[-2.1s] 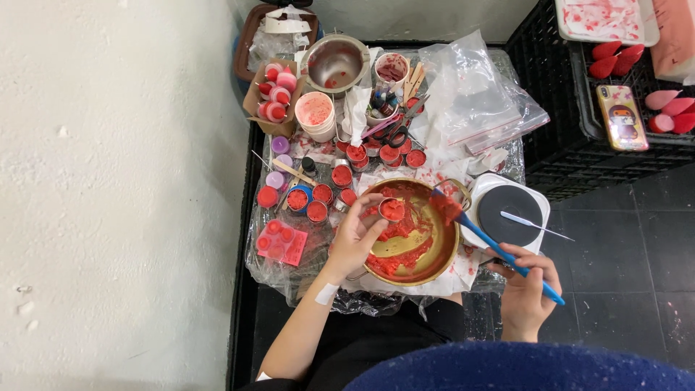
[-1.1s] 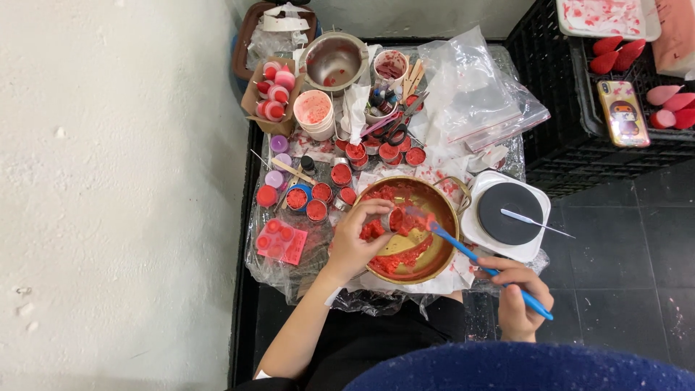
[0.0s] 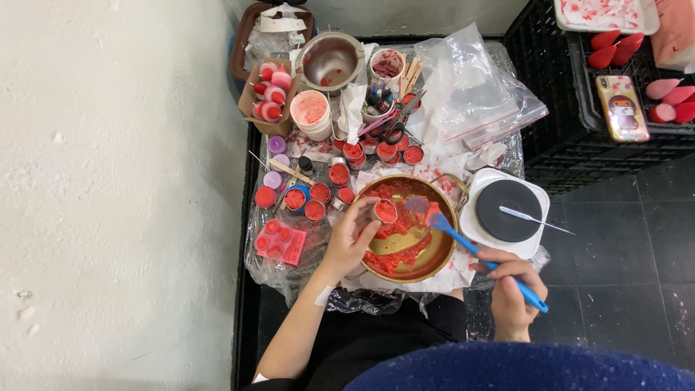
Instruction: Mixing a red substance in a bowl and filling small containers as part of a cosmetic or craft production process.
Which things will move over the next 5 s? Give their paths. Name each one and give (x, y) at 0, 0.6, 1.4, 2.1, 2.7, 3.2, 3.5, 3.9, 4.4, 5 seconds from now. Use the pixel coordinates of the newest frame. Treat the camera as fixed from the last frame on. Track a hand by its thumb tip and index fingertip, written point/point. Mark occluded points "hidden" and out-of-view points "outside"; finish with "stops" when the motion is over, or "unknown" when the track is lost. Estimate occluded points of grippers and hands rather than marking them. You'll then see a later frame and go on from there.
blue silicone spatula: (474, 251) (471, 252) (471, 269) (476, 260) (473, 266) (466, 270) (471, 251) (460, 256) (483, 255) (468, 256)
left hand: (380, 223)/(376, 199) (380, 224)/(385, 203) (379, 222)/(383, 207) (387, 233)/(379, 209) (388, 233)/(373, 206) (383, 224)/(366, 207) (382, 225)/(365, 199) (384, 230)/(366, 203) (387, 228)/(368, 199) (396, 235)/(377, 200)
right hand: (509, 275)/(495, 267) (502, 277)/(489, 270) (499, 296)/(488, 288) (516, 284)/(498, 276) (508, 290)/(491, 285) (508, 290)/(485, 285) (500, 271)/(484, 267) (476, 266)/(464, 263) (528, 272)/(507, 260) (516, 275)/(498, 265)

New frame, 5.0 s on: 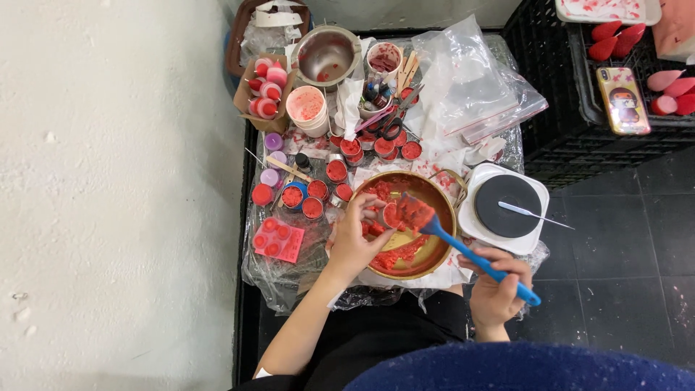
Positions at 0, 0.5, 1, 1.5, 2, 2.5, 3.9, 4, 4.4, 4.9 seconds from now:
blue silicone spatula: (467, 252) (465, 250) (465, 246) (413, 258) stops
left hand: (395, 232)/(376, 197) (394, 230)/(372, 193) (384, 229)/(368, 197) (374, 222)/(370, 202) (367, 216)/(376, 205) (375, 220)/(378, 202) (395, 236)/(384, 206) (394, 233)/(382, 204) (395, 238)/(386, 208) (393, 234)/(381, 206)
right hand: (515, 271)/(498, 261) (512, 273)/(495, 263) (501, 268)/(491, 257) (423, 330)/(411, 271) (413, 241)/(412, 205) (414, 247)/(411, 212) (427, 244)/(423, 210) (428, 247)/(424, 218) (421, 235)/(421, 217) (424, 236)/(423, 224)

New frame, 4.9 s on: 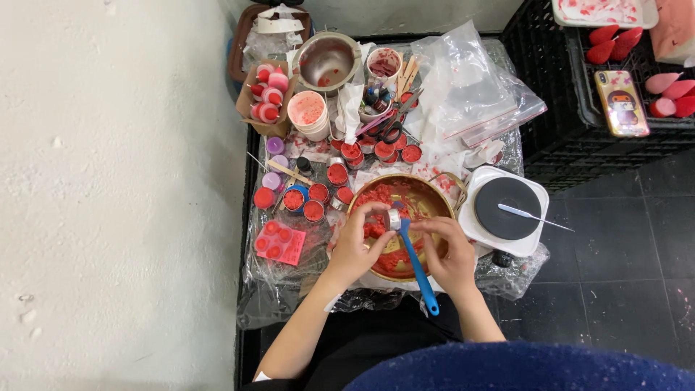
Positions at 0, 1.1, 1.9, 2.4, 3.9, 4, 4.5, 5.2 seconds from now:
blue silicone spatula: (415, 261) (415, 261) (420, 258) (421, 248) (437, 241) (454, 243) (418, 239) (440, 231)
small round metal tin: (393, 219) (378, 182) (419, 139) hidden hidden hidden (397, 149) (397, 149)
small round metal tin: hidden hidden hidden hidden (419, 142) (384, 150) (342, 219) (342, 223)
left hand: (393, 234)/(382, 206) (383, 190)/(367, 171) (417, 150)/(424, 116) (458, 147)/(461, 147) (429, 159)/(422, 140) (395, 169)/(387, 140) (351, 232)/(329, 203) (351, 233)/(333, 210)
right hand: (425, 236)/(424, 224) (402, 241)/(404, 233) (414, 247)/(405, 233) (424, 255)/(412, 243) (439, 263)/(436, 253) (457, 254)/(457, 245) (434, 242)/(436, 238) (470, 243)/(469, 237)

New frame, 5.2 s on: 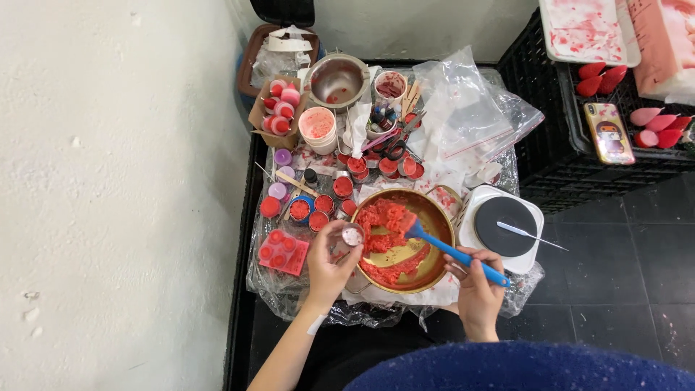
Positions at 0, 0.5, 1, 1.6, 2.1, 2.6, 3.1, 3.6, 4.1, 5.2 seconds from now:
blue silicone spatula: (445, 248) (473, 254) (473, 252) (473, 251) (472, 252) (477, 252) (475, 259) (458, 260) (487, 259) (475, 263)
small round metal tin: (352, 236) (390, 230) (395, 226) (394, 228) (395, 229) (395, 225) stops
left hand: (360, 246)/(344, 223) (396, 244)/(379, 205) (401, 242)/(381, 202) (401, 243)/(381, 202) (401, 242)/(381, 202) (397, 241)/(380, 205) (397, 241)/(378, 202) (396, 240)/(379, 204) (389, 238)/(374, 204) (392, 240)/(380, 209)
right hand: (474, 260)/(473, 255) (505, 278)/(508, 271) (507, 277)/(510, 270) (508, 277)/(510, 271) (507, 278)/(510, 271) (506, 275)/(510, 268) (525, 286)/(507, 273) (509, 291)/(490, 282) (538, 287)/(516, 278) (526, 292)/(503, 282)

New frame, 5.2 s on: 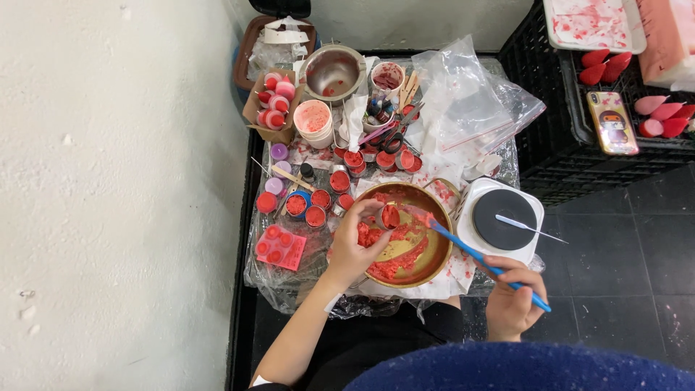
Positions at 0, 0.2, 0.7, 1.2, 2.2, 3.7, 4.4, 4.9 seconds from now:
blue silicone spatula: (476, 255) (457, 257) (464, 258) (488, 259) (472, 247) (437, 252) (430, 256) (450, 250)
small round metal tin: (389, 216) (387, 218) (387, 215) (382, 215) (367, 213) (346, 211) (344, 211) (349, 216)
left hand: (391, 233)/(378, 202) (391, 232)/(378, 204) (387, 229)/(374, 201) (376, 228)/(367, 199) (355, 213)/(369, 203) (336, 216)/(342, 203) (341, 219)/(340, 202) (337, 220)/(344, 207)
right hand: (528, 284)/(505, 274) (506, 293)/(485, 280) (518, 294)/(494, 279) (551, 293)/(521, 277) (513, 268)/(496, 258) (473, 251)/(458, 254) (461, 256)/(447, 258) (495, 258)/(480, 260)

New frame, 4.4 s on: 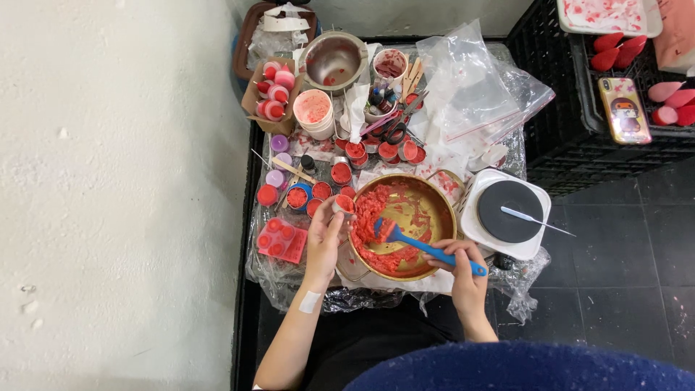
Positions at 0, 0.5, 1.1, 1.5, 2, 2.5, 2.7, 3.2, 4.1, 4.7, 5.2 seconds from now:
blue silicone spatula: (430, 250) (450, 244) (447, 256) (446, 261) (473, 241) (456, 263) (447, 268) (470, 243) (443, 240) (418, 265) (418, 265)
small round metal tin: (343, 205) (348, 211) (368, 220) (371, 219) (374, 222) (379, 219) (382, 220) (381, 218) (376, 225) (388, 229) (387, 226)
left hand: (340, 214)/(338, 196) (336, 215)/(343, 201) (359, 220)/(368, 214) (367, 218)/(368, 213) (376, 237)/(362, 212) (382, 234)/(372, 209) (384, 234)/(376, 208) (381, 233)/(372, 207) (378, 236)/(366, 205) (389, 242)/(376, 211) (385, 239)/(377, 212)
right hand: (461, 250)/(447, 252) (496, 252)/(480, 254) (495, 280)/(475, 274) (490, 286)/(469, 281) (525, 261)/(505, 258) (508, 295)/(486, 283) (489, 305)/(469, 290) (521, 269)/(502, 263) (482, 252)/(467, 252) (422, 259)/(427, 218) (405, 268)/(411, 223)

